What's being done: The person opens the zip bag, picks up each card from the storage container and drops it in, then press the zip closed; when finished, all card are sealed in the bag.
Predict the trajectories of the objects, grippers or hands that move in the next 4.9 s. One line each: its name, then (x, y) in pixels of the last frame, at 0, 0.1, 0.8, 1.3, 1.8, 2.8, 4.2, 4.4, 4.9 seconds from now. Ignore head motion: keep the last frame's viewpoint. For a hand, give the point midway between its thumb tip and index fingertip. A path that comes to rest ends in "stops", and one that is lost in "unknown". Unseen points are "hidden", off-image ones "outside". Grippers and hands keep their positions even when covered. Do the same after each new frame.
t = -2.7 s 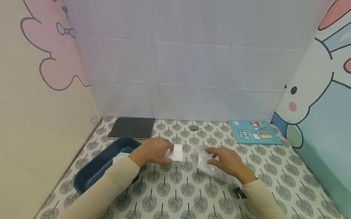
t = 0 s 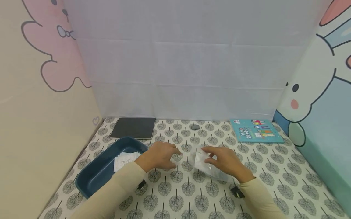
white paper card: (124, 162) (124, 162) (124, 162) (124, 162) (127, 163) (129, 162) (164, 152) (175, 158) (185, 159)
left hand: (177, 160) (175, 159) (141, 153) (131, 164) (131, 163) (130, 162) (160, 158) (171, 163) (182, 164)

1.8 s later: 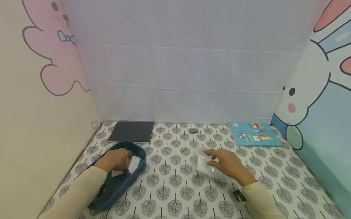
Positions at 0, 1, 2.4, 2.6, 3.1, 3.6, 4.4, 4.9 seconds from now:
white paper card: (125, 166) (127, 165) (163, 154) (174, 160) (184, 161) (192, 164) (191, 162) (194, 163)
left hand: (129, 167) (128, 166) (158, 161) (169, 166) (180, 167) (185, 169) (182, 168) (184, 166)
right hand: (205, 158) (204, 159) (202, 159) stops

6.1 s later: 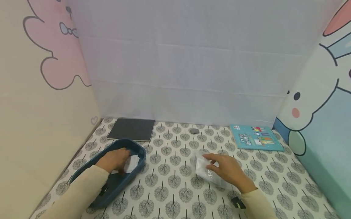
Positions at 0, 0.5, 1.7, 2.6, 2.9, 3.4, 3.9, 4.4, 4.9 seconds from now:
white paper card: (128, 164) (127, 164) (130, 162) (140, 151) (159, 159) (178, 163) (187, 170) (190, 169) (192, 169)
left hand: (125, 167) (124, 165) (124, 169) (136, 156) (153, 162) (172, 168) (177, 175) (182, 174) (189, 169)
right hand: (204, 162) (203, 161) (203, 163) (201, 163) (200, 163) (199, 164) (197, 163) stops

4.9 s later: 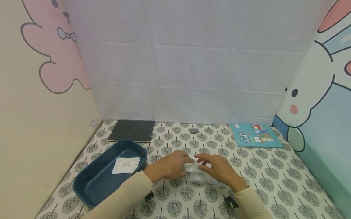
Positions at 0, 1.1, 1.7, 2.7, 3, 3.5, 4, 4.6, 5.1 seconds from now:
white paper card: (126, 165) (126, 165) (126, 165) (130, 164) (130, 163) (130, 164) (133, 162) (134, 148) (159, 150)
left hand: (190, 168) (161, 160) (132, 161) (124, 167) (124, 166) (125, 167) (125, 165) (126, 154) (153, 154)
right hand: (196, 162) (202, 158) (203, 159) (204, 161) (204, 161) (203, 162) (204, 161) (203, 160) (200, 161)

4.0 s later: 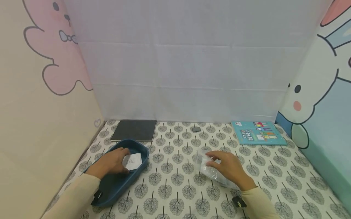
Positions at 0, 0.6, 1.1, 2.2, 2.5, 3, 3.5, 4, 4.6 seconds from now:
clear plastic zip bag: (213, 170) (213, 169) (212, 171) (205, 170) (204, 169) (203, 169) (205, 168) (206, 168) (207, 169)
white paper card: (133, 161) (133, 147) (159, 149) (186, 162) (189, 162) (191, 162) hidden hidden hidden
left hand: (128, 165) (129, 153) (155, 153) (180, 169) (181, 168) (184, 167) (184, 167) (158, 159) (137, 161)
right hand: (205, 160) (205, 159) (202, 159) (195, 158) (196, 159) (194, 159) (196, 157) stops

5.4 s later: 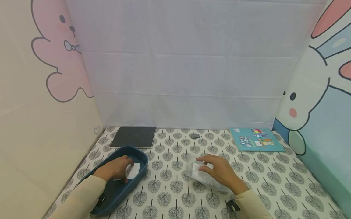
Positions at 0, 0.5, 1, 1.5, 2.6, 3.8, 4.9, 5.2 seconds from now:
clear plastic zip bag: (206, 175) (207, 175) (207, 176) (207, 176) (207, 177) (203, 175) (198, 170) (202, 168)
white paper card: (130, 170) (129, 171) (132, 169) (130, 162) (170, 163) (190, 168) hidden hidden
left hand: (129, 174) (126, 172) (128, 169) (127, 164) (167, 168) (183, 174) (184, 155) (188, 159)
right hand: (197, 165) (199, 165) (198, 166) (198, 166) (197, 167) (195, 165) (196, 156) (198, 154)

